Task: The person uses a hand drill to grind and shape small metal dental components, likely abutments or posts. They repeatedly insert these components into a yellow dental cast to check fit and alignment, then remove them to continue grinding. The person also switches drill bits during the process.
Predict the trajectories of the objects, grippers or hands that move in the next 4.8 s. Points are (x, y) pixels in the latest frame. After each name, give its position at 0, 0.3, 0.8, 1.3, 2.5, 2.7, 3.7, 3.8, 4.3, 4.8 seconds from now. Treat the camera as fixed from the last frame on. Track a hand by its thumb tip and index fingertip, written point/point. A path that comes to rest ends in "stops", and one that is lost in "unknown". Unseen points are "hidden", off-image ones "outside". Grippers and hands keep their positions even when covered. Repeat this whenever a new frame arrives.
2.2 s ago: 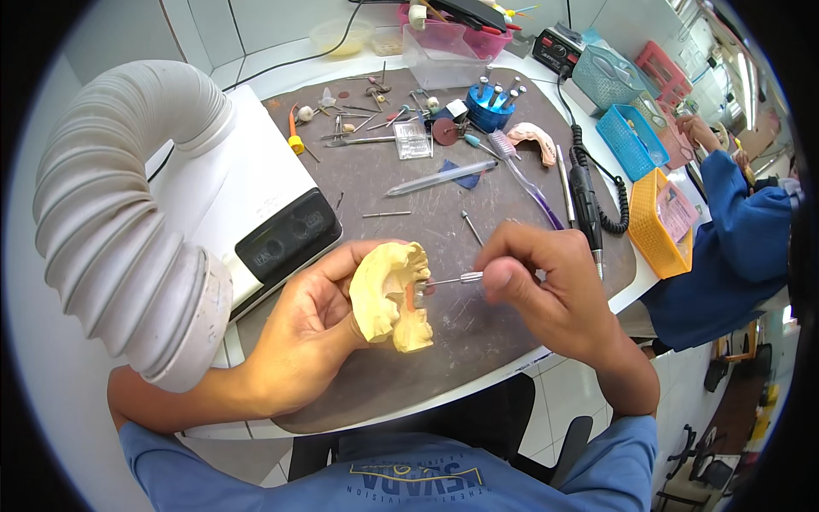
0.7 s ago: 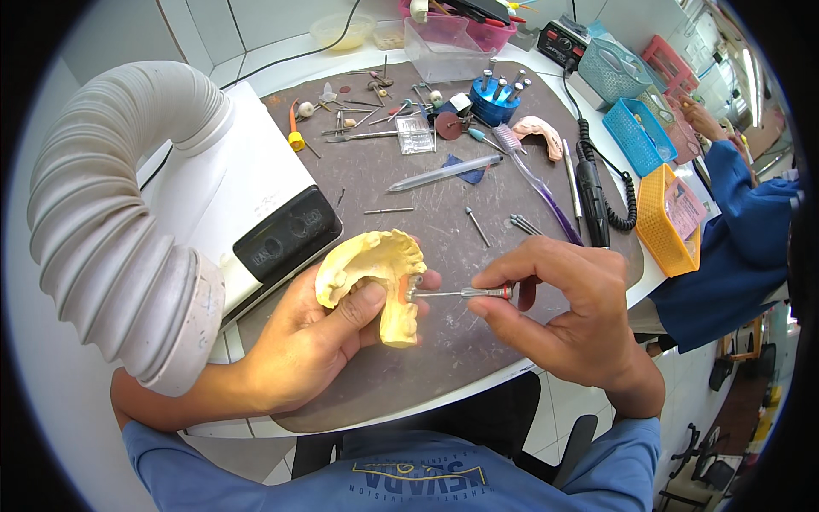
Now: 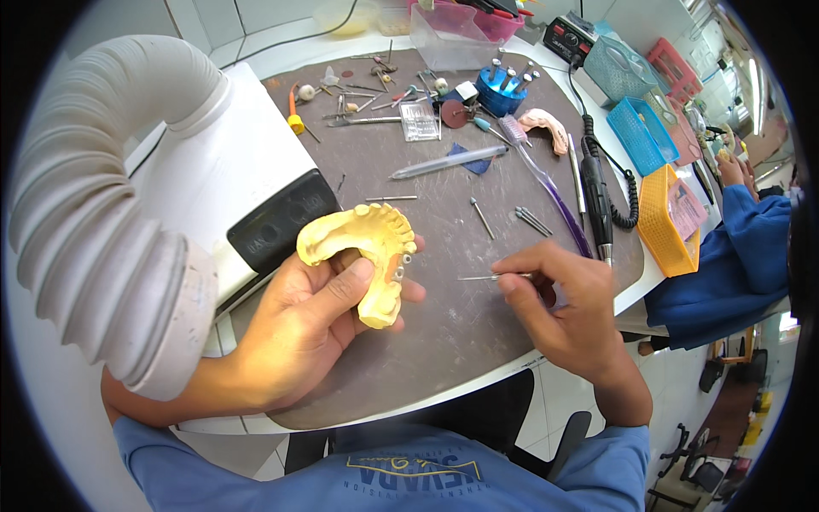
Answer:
yellow dental cast: (365, 253) (372, 257) (381, 269) (384, 275) (391, 284) (398, 298) (385, 273) stops
small silver screwdriver: (496, 276) (534, 292) (479, 286) (476, 291) (485, 287) (463, 292) (479, 288) (481, 284) (475, 292) (475, 283)
small metal dental bridge: (403, 266) (411, 271) (419, 281) (421, 286) (426, 288) (428, 293) (421, 282) stops
left hand: (374, 251)/(391, 212) (382, 261)/(398, 218) (388, 279)/(405, 232) (398, 289)/(409, 238) (408, 301)/(401, 237) (412, 305)/(405, 238) (398, 285)/(407, 234) (396, 283)/(406, 233) (388, 272)/(411, 237) (387, 272)/(408, 234)
right hand: (508, 284)/(507, 268) (537, 300)/(538, 293) (480, 293)/(481, 273) (474, 298)/(480, 277) (474, 304)/(493, 279) (471, 308)/(492, 291) (465, 300)/(487, 269) (465, 295)/(490, 270) (462, 302)/(482, 267) (473, 301)/(490, 274)

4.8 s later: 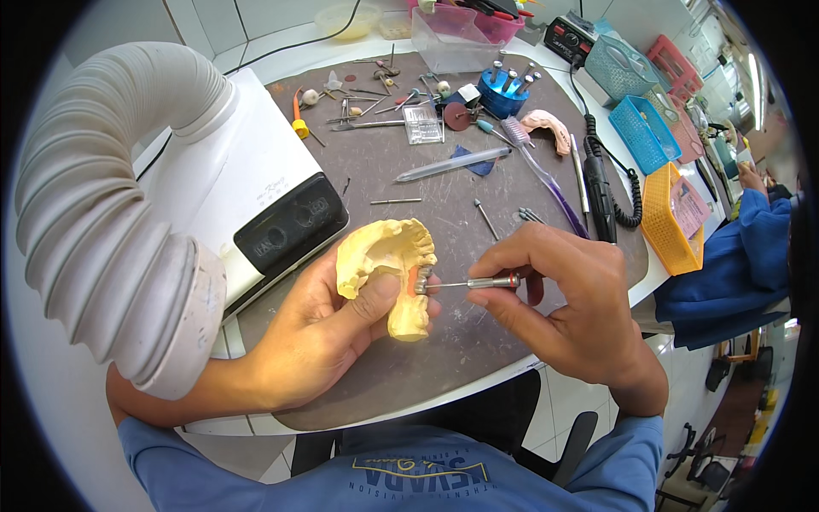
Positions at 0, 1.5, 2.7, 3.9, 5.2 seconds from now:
yellow dental cast: (390, 269) (426, 275) (401, 315) (400, 318) (471, 226)
small silver screwdriver: (480, 283) (507, 276) (487, 308) (474, 290) (530, 246)
small metal dental bridge: (424, 280) hidden (435, 313) (425, 313) hidden
left hand: (392, 273)/(413, 235) (385, 280)/(416, 238) (410, 329)/(408, 266) (415, 327)/(404, 264) (434, 222)/(467, 182)
right hand: (478, 301)/(495, 273) (515, 286)/(523, 272) (489, 313)/(492, 294) (469, 305)/(481, 297) (531, 257)/(539, 247)

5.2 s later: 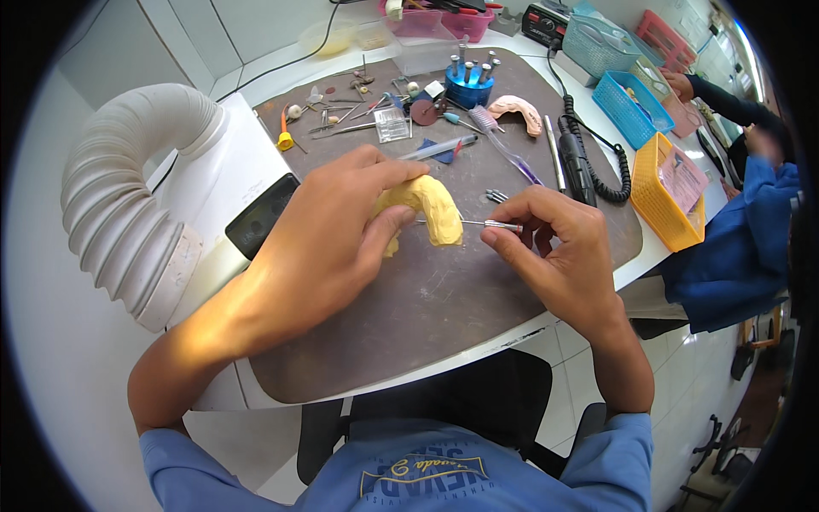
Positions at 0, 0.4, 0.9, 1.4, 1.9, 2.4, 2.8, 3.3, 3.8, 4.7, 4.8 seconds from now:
yellow dental cast: (425, 209) (378, 223) (375, 278) (396, 190) (405, 191) (402, 191) (404, 190) (400, 193) (402, 201) stops
small metal dental bridge: hidden hidden (408, 305) (412, 211) (415, 220) (411, 219) (413, 216) (417, 215) (393, 283) (412, 296) (411, 297)
left hand: (393, 209)/(423, 169) (379, 218)/(377, 160) (385, 278)/(391, 227) (395, 233)/(396, 195) (405, 235)/(407, 212) (404, 225)/(402, 218) (400, 224)/(395, 217) (397, 224)/(401, 210) (383, 292)/(384, 274) (400, 317)/(408, 278) (401, 318)/(407, 280)
right hand: (493, 235)/(503, 225) (493, 241)/(500, 231) (445, 291)/(421, 281) (439, 218)/(440, 203) (436, 229)/(441, 213) (426, 233)/(431, 219) (428, 230)/(427, 211) (430, 229)/(428, 204) (421, 285)/(424, 248) (424, 301)/(437, 267) (423, 302)/(438, 266)

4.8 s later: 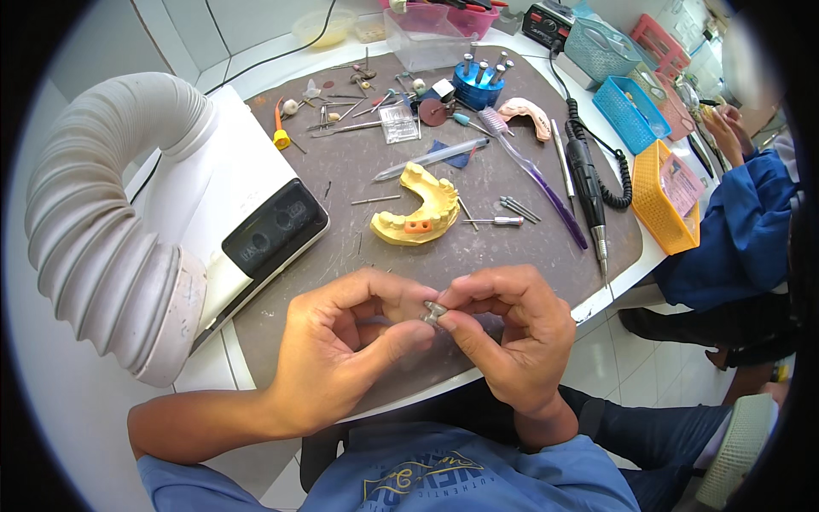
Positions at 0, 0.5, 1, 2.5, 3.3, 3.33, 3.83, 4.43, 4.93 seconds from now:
small metal dental bridge: (434, 312) (435, 316) (433, 318) (413, 329) (422, 334) stops
black corded hand drill: (586, 189) (586, 189) (586, 189) (623, 328) (486, 408) (484, 408) stops
thin metal drill bur: (607, 287) (607, 287) (607, 287) (537, 286) (440, 338) stops
left hand: (425, 335)/(428, 295) (425, 337)/(424, 302) (421, 338)/(423, 305) (403, 345)/(418, 321) (412, 352)/(431, 331) stops
right hand: (443, 316)/(461, 279) (442, 321)/(450, 301) (438, 325)/(447, 305) (600, 311)/(584, 287) (436, 380)/(466, 356) (435, 380)/(465, 356) stops

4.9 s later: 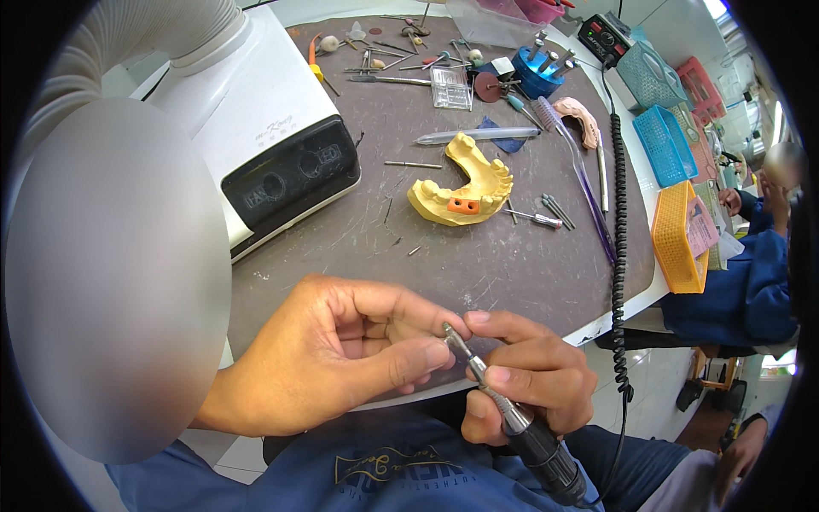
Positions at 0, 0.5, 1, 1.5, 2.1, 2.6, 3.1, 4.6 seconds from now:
small metal dental bridge: (450, 334) (452, 334) (450, 334) (450, 335) (450, 332) (446, 328) (447, 328) (399, 336)
black corded hand drill: (530, 434) (531, 434) (530, 434) (531, 434) (530, 436) (527, 438) (529, 436) (648, 300)
thin metal drill bur: (456, 339) (462, 339) (454, 338) (459, 339) (458, 338) (449, 341) (455, 337) (591, 401)
left hand: (440, 357)/(461, 331) (444, 354)/(461, 328) (441, 351)/(459, 332) (441, 353)/(456, 332) (440, 344)/(453, 333) (436, 341)/(451, 331) (436, 342)/(450, 327) (378, 331)/(378, 316)
right hand: (452, 391)/(493, 369) (453, 392)/(495, 369) (452, 392)/(493, 369) (451, 394)/(491, 370) (452, 389)/(492, 366) (446, 398)/(487, 371) (453, 390)/(490, 367) (608, 331)/(598, 315)

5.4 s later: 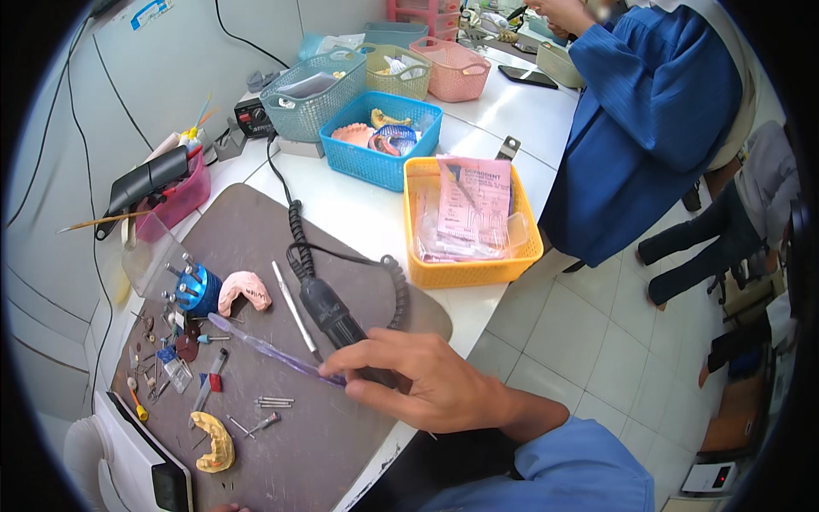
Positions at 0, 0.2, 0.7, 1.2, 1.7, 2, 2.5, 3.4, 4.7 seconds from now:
black corded hand drill: (339, 326) (360, 356) (407, 416) outside (396, 443) (397, 449) (396, 448) (392, 454) (382, 455)
thin metal drill bur: (241, 426) (241, 426) (241, 426) (241, 426) (241, 426) (241, 426) (241, 426) (253, 461) (295, 414)
thin metal drill bur: (436, 465) (445, 448) (534, 459) hidden (331, 393) (305, 407) (274, 408) (230, 407) (230, 407)
left hand: outside outside outside/(218, 509) outside/(361, 495) (460, 471)/(438, 433) (456, 466)/(433, 425) (438, 477)/(420, 439) (432, 484)/(411, 445) (439, 474)/(416, 438)
right hand: (359, 389)/(326, 358) (380, 387)/(334, 374) (408, 443)/(369, 397) outside/(458, 479) (388, 495)/(386, 451) (313, 449)/(342, 416) (242, 396)/(250, 374) (242, 438)/(240, 418) (350, 482)/(365, 438)

